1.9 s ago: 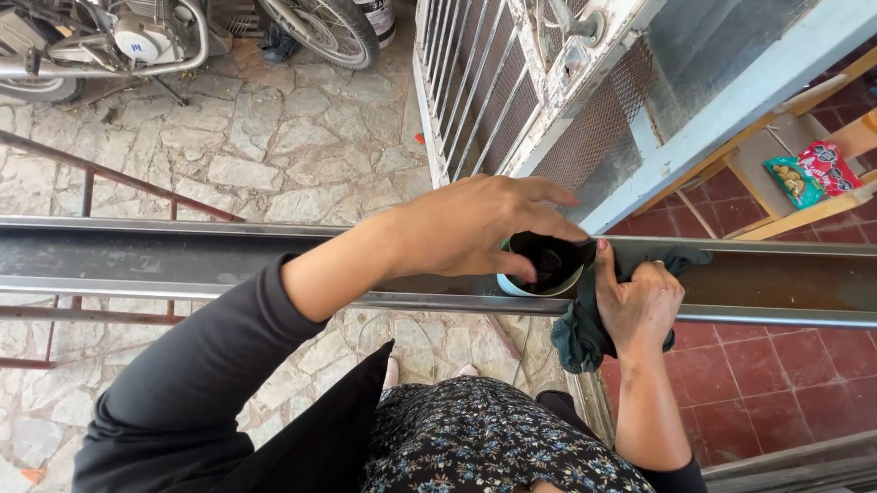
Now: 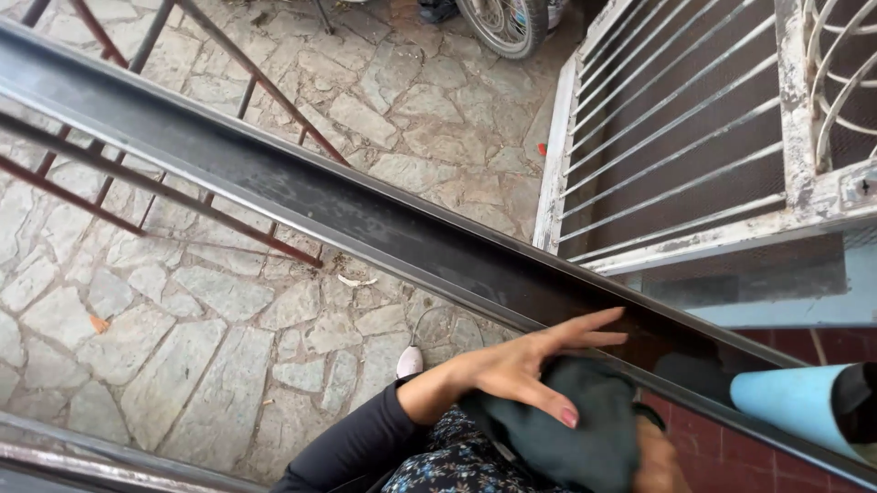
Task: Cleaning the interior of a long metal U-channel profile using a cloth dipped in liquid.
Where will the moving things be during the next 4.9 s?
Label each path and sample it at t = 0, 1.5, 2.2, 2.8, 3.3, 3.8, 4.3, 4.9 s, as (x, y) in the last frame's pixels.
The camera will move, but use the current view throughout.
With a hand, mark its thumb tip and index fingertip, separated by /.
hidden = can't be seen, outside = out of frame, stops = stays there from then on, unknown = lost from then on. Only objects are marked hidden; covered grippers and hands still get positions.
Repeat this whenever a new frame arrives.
dark green cloth: (569, 422) (553, 311) (624, 356) (664, 351) (637, 358) (647, 360) (372, 234) (638, 340)
left hand: (573, 425)/(618, 317) (536, 315)/(556, 322) (664, 355)/(650, 359) (654, 397)/(672, 366) (658, 398)/(677, 366) (657, 395)/(650, 365) (373, 222)/(372, 219) (721, 370)/(713, 356)
right hand: (573, 491)/(567, 433) (694, 426)/(718, 407) (840, 464)/outside (816, 414)/outside (824, 412)/outside (844, 470)/outside (825, 461)/outside outside

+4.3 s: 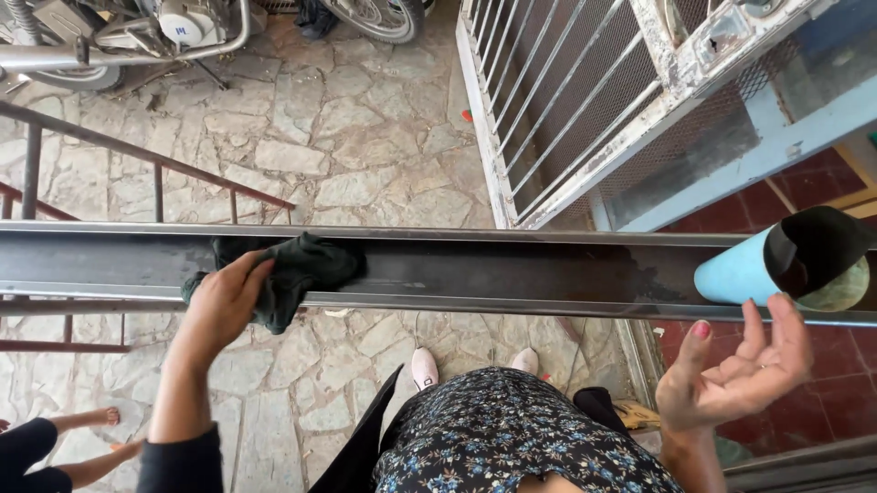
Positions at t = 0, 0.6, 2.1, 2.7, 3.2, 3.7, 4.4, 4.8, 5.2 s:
dark green cloth: (285, 274) (554, 271) (351, 402) (376, 410) (514, 403) (874, 399) (843, 302) stops
black sandpaper sheet: (817, 249) (817, 249) (817, 249) (817, 249) (817, 249) (817, 249) (787, 249) (821, 262) outside
left hand: (271, 266)/(275, 262) (625, 272)/(622, 259) (266, 434)/(314, 385) (325, 461)/(334, 394) (444, 405)/(455, 391) (715, 340)/(735, 305) (673, 372)/(678, 337) (703, 395)/(703, 366) (781, 360)/(782, 324)
right hand: (709, 322)/(782, 310) (811, 365)/outside (415, 403)/(401, 374) (346, 452)/(345, 426) (595, 455)/(591, 420) outside (796, 249)/(788, 195) (848, 243)/(831, 220) outside

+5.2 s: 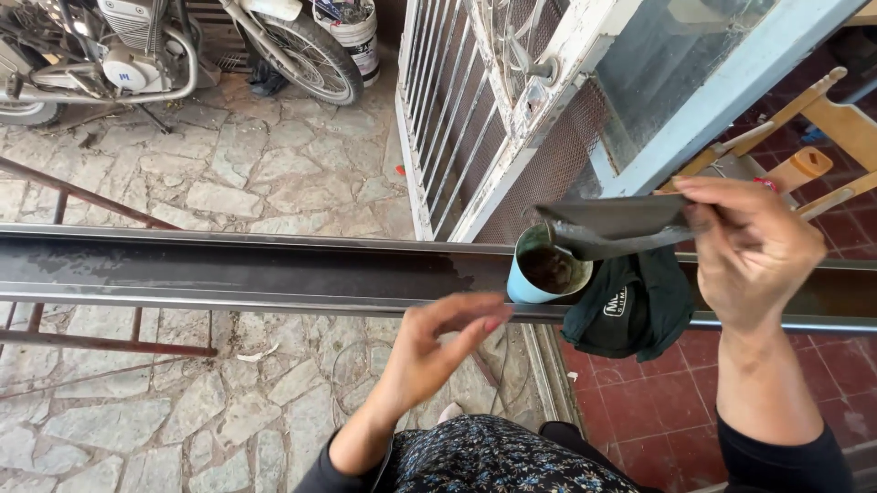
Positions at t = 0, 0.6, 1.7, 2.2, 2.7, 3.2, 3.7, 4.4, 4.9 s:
black sandpaper sheet: (614, 226) (556, 210) (563, 267) (620, 225) (205, 272) (231, 270) (189, 273) (176, 263) (210, 276)
left hand: (495, 328)/(506, 302) (530, 221)/(514, 224) (471, 333)/(478, 283) (293, 424)/(286, 382) (117, 487)/(111, 443) (59, 479)/(59, 440) (36, 383)/(28, 349) (118, 265)/(142, 266) (165, 299)/(204, 288)
right hand: (689, 198)/(693, 194) (616, 309)/(644, 268) (561, 286)/(558, 254) (651, 240)/(646, 217) (224, 280)/(217, 266) (271, 260)/(230, 264) (211, 286)/(187, 269) (65, 280)/(156, 234) (182, 347)/(221, 333)

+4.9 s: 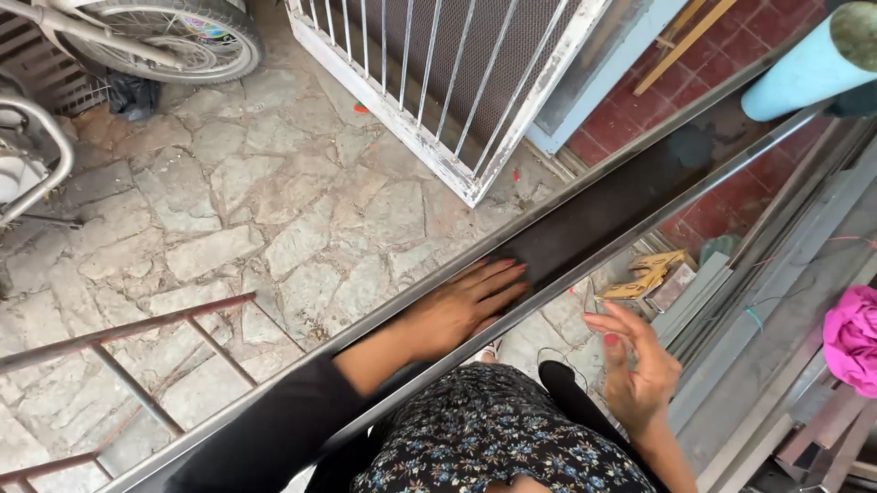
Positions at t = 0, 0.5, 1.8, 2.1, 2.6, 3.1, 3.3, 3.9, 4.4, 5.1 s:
black sandpaper sheet: (496, 281) (508, 276) (509, 259) (474, 290) (479, 283) (428, 329) (469, 306) (450, 309) (429, 324) (418, 333)
left hand: (493, 324)/(521, 291) (515, 311)/(534, 265) (522, 289)/(538, 244) (486, 313)/(494, 264) (493, 310)/(498, 259) (435, 354)/(451, 306) (464, 336)/(481, 289) (452, 349)/(473, 306) (422, 360)/(445, 329) (387, 387)/(393, 374)
right hand: (613, 338)/(611, 308) (606, 313)/(605, 287) (614, 329)/(615, 300) (619, 344)/(616, 312) (606, 349)/(603, 314) (588, 340)/(586, 310) (569, 335)/(564, 308) (554, 337)/(546, 310) (555, 342)/(552, 316) (536, 348)/(533, 327)

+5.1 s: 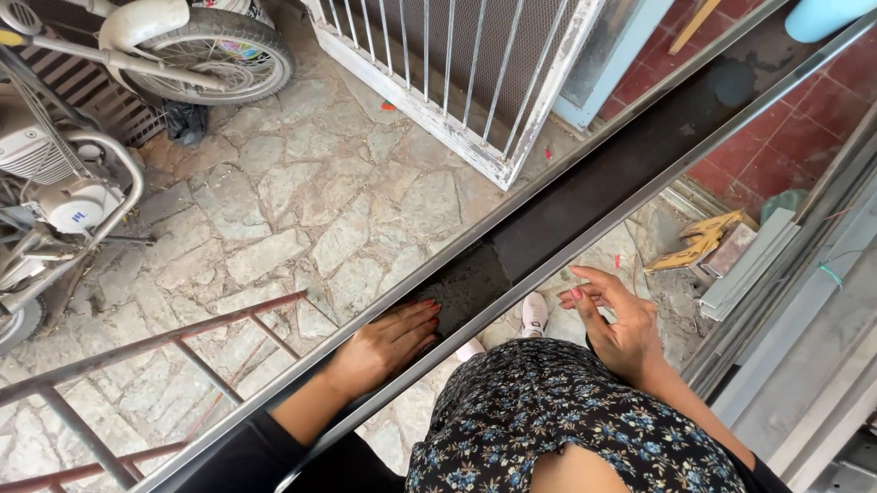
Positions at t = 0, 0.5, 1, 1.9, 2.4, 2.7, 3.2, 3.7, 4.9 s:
black sandpaper sheet: (459, 288) (456, 291) (423, 332) (436, 326) (501, 284) (491, 289) (547, 251) (597, 214) (499, 306)
left hand: (434, 340)/(439, 327) (421, 334)/(423, 329) (411, 374)/(416, 361) (245, 398)/(177, 416) (207, 424)/(169, 441) (204, 415)/(179, 430) (210, 402)/(173, 423) (207, 398)/(177, 419) (231, 393)/(211, 402)
right hand: (578, 293)/(573, 273) (566, 297)/(564, 271) (443, 333)/(413, 314) (427, 297)/(409, 314) (483, 256)/(464, 284) (485, 254)/(459, 285) (547, 222)/(510, 246) (603, 188)/(551, 206) (509, 212)/(451, 251)

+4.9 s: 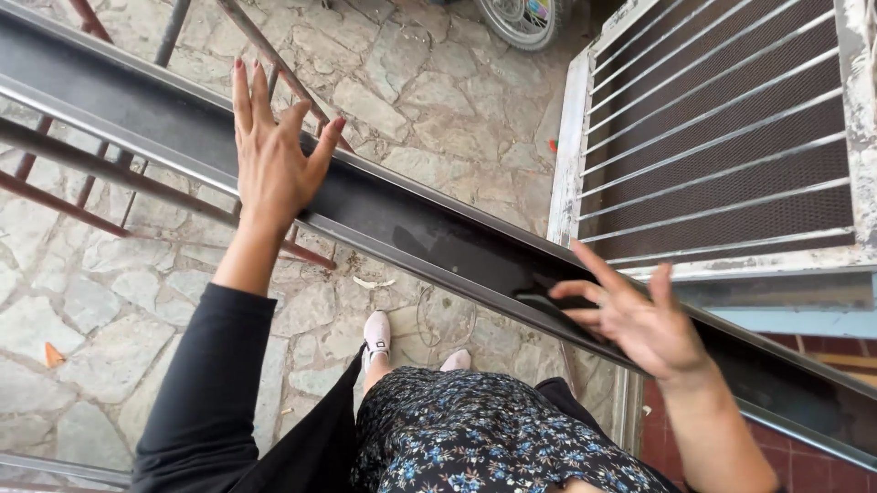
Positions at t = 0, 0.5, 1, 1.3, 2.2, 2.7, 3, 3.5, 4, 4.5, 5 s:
black sandpaper sheet: (555, 307) (448, 244) (405, 222) (386, 214) (533, 276) (607, 307) (571, 284) (673, 332) (732, 363) (711, 361) (623, 315)
left hand: (343, 120)/(315, 109) (337, 114)/(307, 85) (321, 102)/(310, 80) (312, 101)/(305, 82) (311, 102)/(302, 89) (292, 94)/(282, 80) (286, 90)/(278, 74) (489, 242)/(488, 202) (504, 253)/(505, 217) (496, 284)/(492, 249) (430, 316)/(425, 277)
right hand: (667, 264)/(569, 242) (531, 198)/(468, 189) (469, 149)/(416, 165) (446, 150)/(400, 166) (587, 231)/(535, 220) (674, 268)/(600, 239) (647, 253)/(566, 226) (751, 307)/(658, 268) (834, 336)/(717, 293) (818, 323)/(700, 293) (729, 283)/(623, 258)

